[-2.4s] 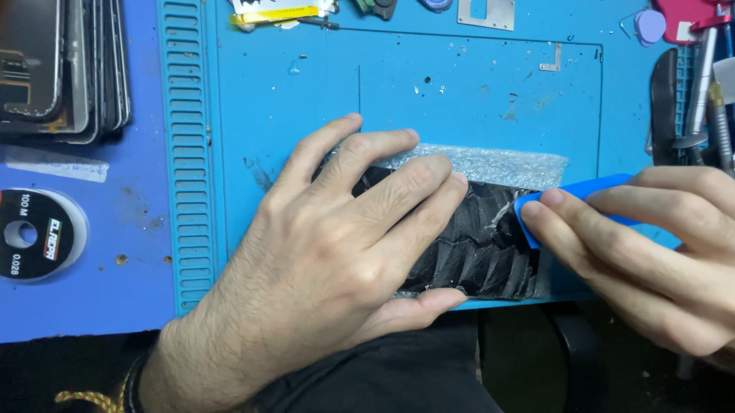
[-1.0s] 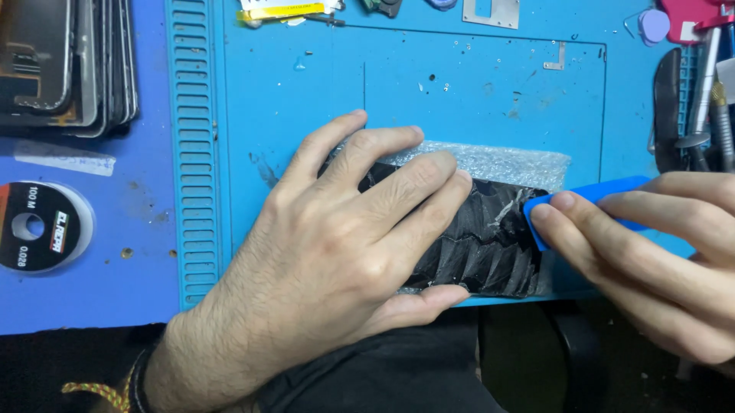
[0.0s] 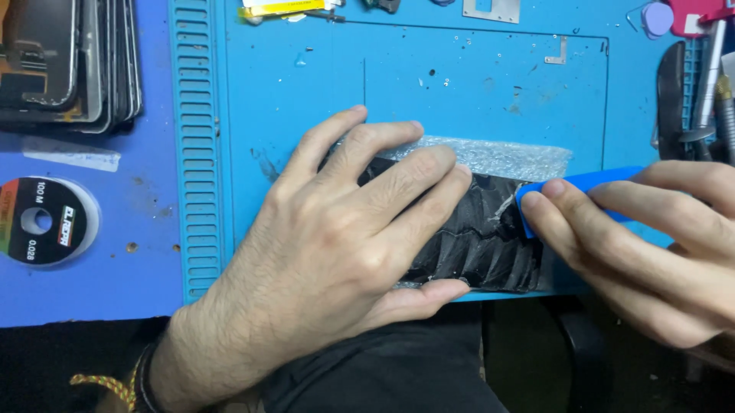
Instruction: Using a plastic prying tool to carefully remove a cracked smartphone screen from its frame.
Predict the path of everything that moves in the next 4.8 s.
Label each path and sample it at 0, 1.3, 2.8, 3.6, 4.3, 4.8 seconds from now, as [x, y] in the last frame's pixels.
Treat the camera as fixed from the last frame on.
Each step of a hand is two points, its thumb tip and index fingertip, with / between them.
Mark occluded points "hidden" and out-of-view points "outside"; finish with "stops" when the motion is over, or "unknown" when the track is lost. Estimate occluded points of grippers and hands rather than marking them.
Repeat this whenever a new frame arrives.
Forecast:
cracked black smartphone screen: [433, 224] [435, 226] [428, 230] [429, 230] [432, 230] [434, 242]
blue plastic prying tool: [581, 195] [593, 202] [582, 202] [585, 201] [582, 203] [579, 217]
left hand: [456, 297]/[457, 174] [458, 299]/[458, 178] [449, 300]/[451, 182] [452, 304]/[454, 184] [452, 301]/[457, 184] [456, 315]/[460, 197]
right hand: [584, 239]/[533, 214] [597, 245]/[538, 217] [594, 247]/[537, 207] [601, 248]/[539, 210] [588, 246]/[535, 211] [589, 256]/[537, 220]

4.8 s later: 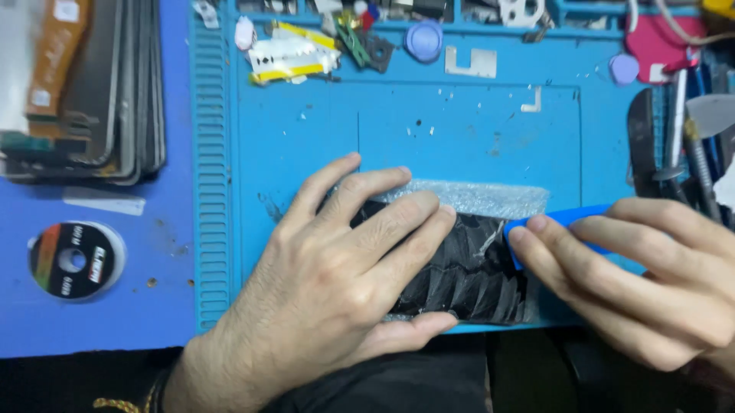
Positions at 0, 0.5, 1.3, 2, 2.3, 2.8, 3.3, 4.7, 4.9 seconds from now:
cracked black smartphone screen: [423, 259] [416, 270] [444, 225] [439, 225] [427, 221] [423, 237] [376, 211] [342, 228] [337, 225]
blue plastic prying tool: [563, 232] [560, 219] [596, 185] hidden hidden hidden [586, 169] [526, 252] [520, 250]
bubble wrap sheet: [438, 247] [438, 247] [438, 247] [452, 211] [440, 208] [428, 223] [387, 202] [351, 228] [351, 228]
left hand: [448, 329]/[442, 217] [442, 312]/[430, 216] [440, 281]/[467, 144] [475, 305]/[506, 136] [441, 293]/[514, 134] [409, 324]/[489, 175] [462, 331]/[477, 159] [421, 315]/[420, 269] [416, 310]/[414, 264]
right hand: [578, 269]/[522, 235] [585, 236]/[576, 202] [581, 189]/[599, 157] [583, 192]/[604, 165] [586, 197]/[605, 170] [585, 203]/[610, 178] [585, 166]/[586, 147] [525, 284]/[473, 236] [522, 295]/[469, 246]

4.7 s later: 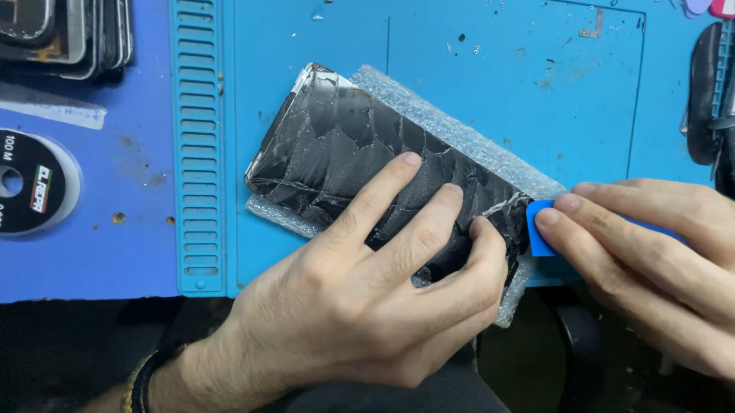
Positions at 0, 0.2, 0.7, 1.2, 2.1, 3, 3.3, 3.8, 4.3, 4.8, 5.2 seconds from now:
blue plastic prying tool: [603, 232] [596, 228] [589, 225] [595, 224] [599, 238] [591, 229] stops
left hand: [494, 300]/[494, 243] [489, 294]/[487, 236] [490, 291]/[484, 238] [490, 295]/[486, 238] [490, 296]/[486, 238] [482, 296]/[477, 243] [483, 297]/[477, 243] [485, 293]/[476, 238] [486, 297]/[480, 242] stops
right hand: [589, 268]/[541, 209] [584, 279]/[536, 220] [589, 269]/[530, 210] [594, 269]/[536, 211] [583, 268]/[538, 217] [594, 271]/[538, 210] [581, 272]/[533, 217] [583, 271]/[534, 213] [603, 277]/[538, 208] [588, 275]/[533, 210] [592, 270]/[535, 207]

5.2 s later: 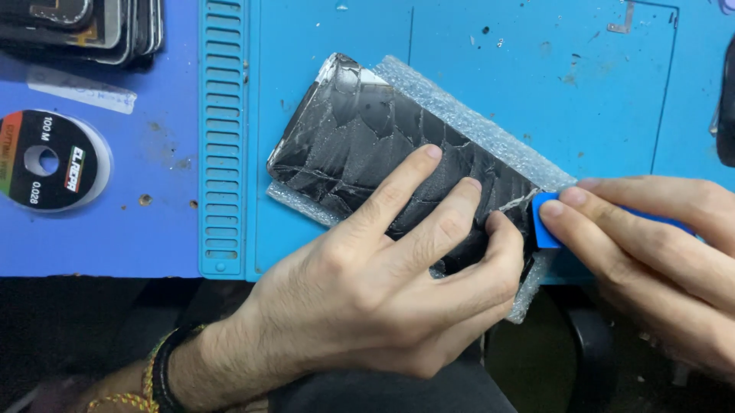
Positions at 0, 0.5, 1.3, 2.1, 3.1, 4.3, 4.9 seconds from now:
blue plastic prying tool: [613, 224] [613, 219] [612, 216] [610, 216] [618, 221] [615, 223] [596, 216]
left hand: [500, 291]/[497, 236] [500, 295]/[497, 240] [502, 294]/[496, 238] [503, 297]/[498, 236] [500, 295]/[494, 239] [496, 301]/[486, 251] [489, 298]/[477, 256]
right hand: [609, 265]/[556, 200] [609, 264]/[554, 199] [603, 270]/[550, 196] [607, 265]/[549, 198] [617, 269]/[556, 197] [609, 284]/[543, 199] [599, 277]/[530, 197]

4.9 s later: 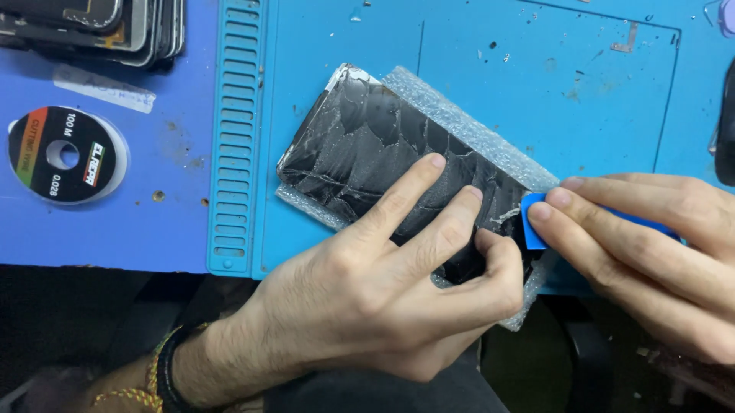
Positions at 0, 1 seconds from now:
blue plastic prying tool: [602, 226] [614, 234]
right hand: [603, 286]/[540, 205] [613, 286]/[554, 210]

